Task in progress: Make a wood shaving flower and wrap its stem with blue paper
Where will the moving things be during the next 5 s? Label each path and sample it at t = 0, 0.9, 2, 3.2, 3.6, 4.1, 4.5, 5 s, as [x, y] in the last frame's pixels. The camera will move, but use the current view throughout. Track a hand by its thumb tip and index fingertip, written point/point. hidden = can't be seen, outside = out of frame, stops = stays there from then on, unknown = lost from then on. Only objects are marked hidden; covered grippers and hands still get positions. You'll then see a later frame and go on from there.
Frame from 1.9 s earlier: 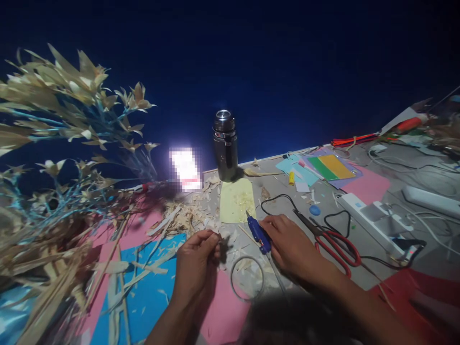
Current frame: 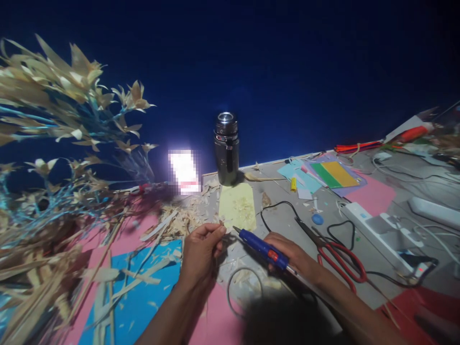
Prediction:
blue hot glue gun: [262, 248] [260, 251] [259, 247] hidden [246, 244] stops
small wood shaving flower: [226, 231] [226, 231] [227, 233] [209, 251] [213, 253] [213, 253] [221, 250] [224, 241]
left hand: [229, 226]/[222, 232] [228, 227]/[221, 233] [231, 230]/[224, 233] [209, 247]/[202, 251] [213, 250]/[208, 254] [213, 250]/[207, 255] [222, 251]/[212, 254] [222, 236]/[215, 238]
right hand: [266, 262]/[261, 256] [268, 260]/[261, 261] [260, 241]/[257, 241] [244, 235]/[245, 237] [247, 250]/[248, 252] [246, 247]/[247, 251] [238, 258]/[241, 260] [244, 255]/[247, 258]

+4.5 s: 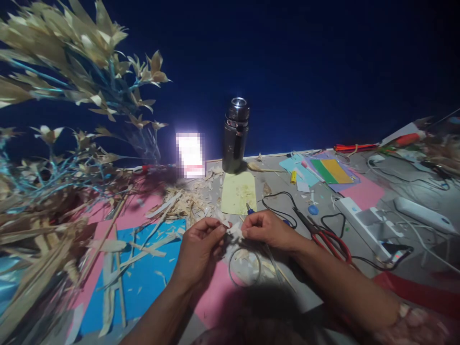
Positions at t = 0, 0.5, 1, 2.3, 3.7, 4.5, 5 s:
small wood shaving flower: [228, 227] [230, 220] [239, 233] [226, 240] [239, 257] [232, 250] [214, 237]
thin wood shaving piece: [239, 230] [247, 228] [244, 232] [240, 229] [245, 248] [254, 207] [234, 229]
left hand: [230, 227]/[219, 231] [229, 215]/[221, 218] [242, 230]/[232, 232] [225, 237]/[224, 243] [227, 260]/[239, 261] [222, 249]/[229, 253] [225, 244]/[216, 239]
right hand: [243, 235]/[245, 238] [249, 233]/[251, 236] [246, 241]/[251, 244] [245, 236]/[245, 233] [254, 247]/[248, 250] [260, 212]/[255, 208] [238, 231]/[238, 227]

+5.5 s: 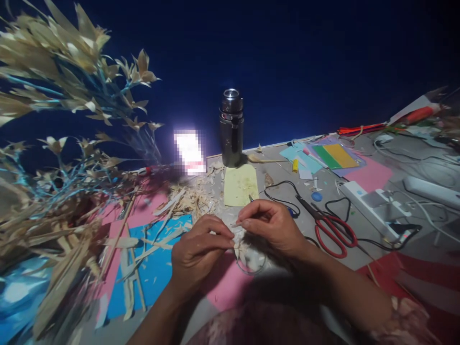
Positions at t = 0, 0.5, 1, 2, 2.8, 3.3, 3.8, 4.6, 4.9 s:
small wood shaving flower: [236, 241] [241, 252] [240, 252] [234, 246] [234, 250] [238, 256] [232, 244] [238, 233] [233, 230]
thin wood shaving piece: [236, 225] [241, 240] [241, 243] [237, 237] [236, 240] hidden hidden hidden hidden
left hand: [229, 243]/[236, 250] [230, 249]/[236, 256] [233, 248]/[236, 248] [233, 242]/[228, 247] [239, 245]/[237, 247] [245, 253]/[236, 254] [240, 248]/[230, 245] [239, 238]/[233, 235] [237, 231]/[233, 232]
right hand: [239, 226]/[241, 222] [242, 241]/[247, 236] [244, 244]/[247, 243] [234, 238]/[241, 234] [236, 240]/[241, 237] [235, 245]/[240, 244] [239, 232]/[237, 231] [240, 225]/[244, 231] [236, 225]/[242, 231]

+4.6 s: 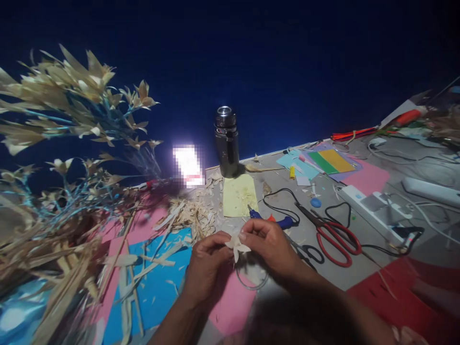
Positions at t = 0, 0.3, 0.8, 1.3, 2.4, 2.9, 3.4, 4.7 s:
small wood shaving flower: [236, 245] [232, 241] [230, 240] [223, 235] [226, 245] [236, 245] [236, 244] [226, 237]
left hand: [238, 250]/[232, 247] [235, 243]/[232, 244] [234, 242]/[229, 242] [232, 240]/[229, 231] [236, 249]/[226, 245] [237, 245]/[231, 247] [237, 244]/[232, 246] [234, 242]/[227, 235]
right hand: [237, 237]/[243, 243] [234, 236]/[241, 242] [236, 232]/[240, 239] [229, 248]/[225, 234] [234, 269]/[243, 276] [236, 234]/[239, 240] [237, 237]/[240, 244] [235, 247]/[227, 230]

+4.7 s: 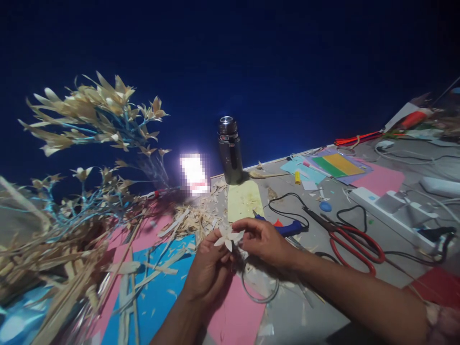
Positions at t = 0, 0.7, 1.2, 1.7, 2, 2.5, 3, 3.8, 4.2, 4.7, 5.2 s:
small wood shaving flower: [229, 238] [112, 250] [192, 247] [179, 241] [172, 237] [222, 253] [226, 251] [229, 254] [231, 254] [228, 256] [225, 261]
left hand: [236, 241]/[230, 236] [150, 239]/[138, 244] [212, 236]/[202, 242] unknown
right hand: [238, 249]/[231, 231] [251, 208]/[253, 214] [223, 281]/[222, 283] [234, 241]/[231, 240] [219, 242]/[226, 247] [226, 256]/[227, 254] [230, 248]/[234, 255] [231, 250]/[236, 256] [231, 247]/[235, 250] [230, 246]/[233, 256] [235, 263]/[224, 263]

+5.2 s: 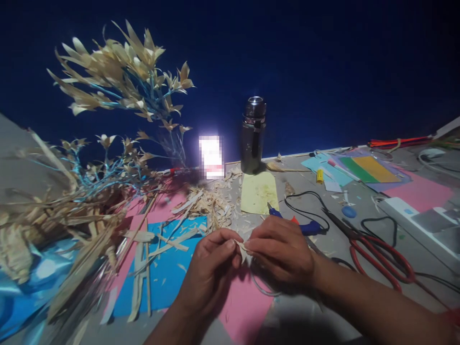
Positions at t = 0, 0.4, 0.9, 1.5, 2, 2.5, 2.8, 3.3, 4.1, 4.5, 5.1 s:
small wood shaving flower: [243, 249] [243, 252] [246, 247] [242, 240] [238, 238] [242, 237] [240, 239] [233, 232] [235, 230] stops
left hand: [239, 240]/[242, 242] [242, 243]/[241, 246] [243, 239]/[241, 243] [244, 240]/[239, 244] [246, 241]/[241, 243] [243, 236]/[238, 238] [244, 237]/[236, 240] [238, 233]/[231, 235] [230, 226]/[226, 231] [234, 227]/[229, 233] [234, 230]/[230, 230]
right hand: [254, 253]/[243, 251] [258, 253]/[244, 253] [246, 237]/[253, 243] [248, 230]/[252, 238] [245, 244]/[246, 243] [237, 249]/[247, 246] [240, 246]/[244, 248] [245, 233]/[241, 234] [240, 242]/[235, 230] [243, 242]/[234, 236] [246, 222]/[238, 227]

